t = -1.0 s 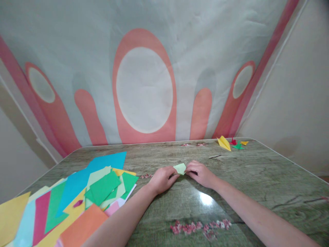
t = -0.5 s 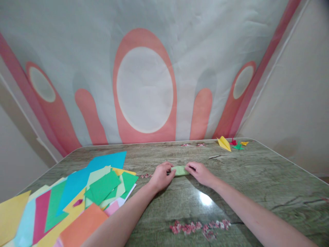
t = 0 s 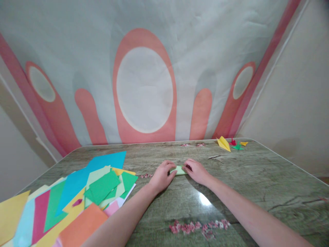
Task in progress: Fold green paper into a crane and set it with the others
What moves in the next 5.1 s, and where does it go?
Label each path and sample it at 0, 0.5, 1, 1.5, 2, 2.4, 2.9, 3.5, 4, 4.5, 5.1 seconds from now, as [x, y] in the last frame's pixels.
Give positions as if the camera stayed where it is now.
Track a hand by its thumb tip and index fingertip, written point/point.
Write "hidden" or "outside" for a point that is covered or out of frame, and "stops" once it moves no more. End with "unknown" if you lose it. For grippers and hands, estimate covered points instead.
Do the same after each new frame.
light green folded paper: [179, 170] [177, 169] [177, 169] [178, 169] [179, 169] [179, 169] [181, 169] [181, 171] [180, 174] [180, 177] [180, 178]
left hand: [176, 171]/[178, 168] [193, 190]/[186, 174] [194, 192]/[187, 174] [193, 193]/[187, 174] [193, 193]/[188, 174] [192, 192]/[188, 176] [185, 184]/[187, 175] [178, 174]/[179, 169] [177, 177]/[174, 172] [177, 181]/[174, 175] [177, 180]/[175, 179]
right hand: [184, 167]/[186, 170] [183, 168]/[186, 170] [185, 168]/[183, 168] [187, 171]/[185, 167] [188, 172]/[187, 168] [190, 168]/[187, 167] [187, 174]/[187, 169] [188, 175]/[187, 169] [186, 176]/[186, 171] [185, 180]/[186, 172] [185, 177]/[186, 169]

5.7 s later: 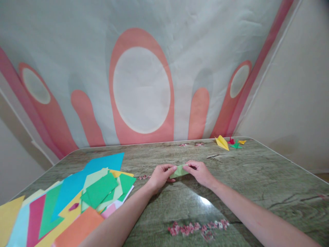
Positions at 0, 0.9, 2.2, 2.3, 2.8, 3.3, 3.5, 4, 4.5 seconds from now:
right hand: [184, 167]/[185, 172] [185, 165]/[185, 168] [185, 166]/[186, 169] [185, 166]/[186, 169] [185, 166]/[187, 168] [185, 165]/[187, 167] [185, 166]/[185, 161] [184, 169]/[183, 168] [184, 169]/[184, 172]

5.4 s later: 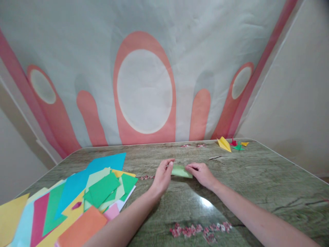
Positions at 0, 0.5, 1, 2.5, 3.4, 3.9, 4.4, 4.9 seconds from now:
right hand: [187, 169]/[184, 172] [187, 168]/[184, 172] [187, 168]/[184, 170] [187, 166]/[184, 167] [188, 166]/[186, 170] [185, 168]/[185, 171] [189, 167]/[185, 165] [183, 178]/[182, 178]

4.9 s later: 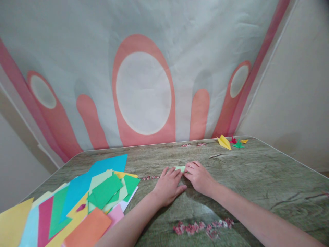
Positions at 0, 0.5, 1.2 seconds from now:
right hand: [185, 177]/[184, 177] [190, 176]/[192, 178] [188, 176]/[186, 176]

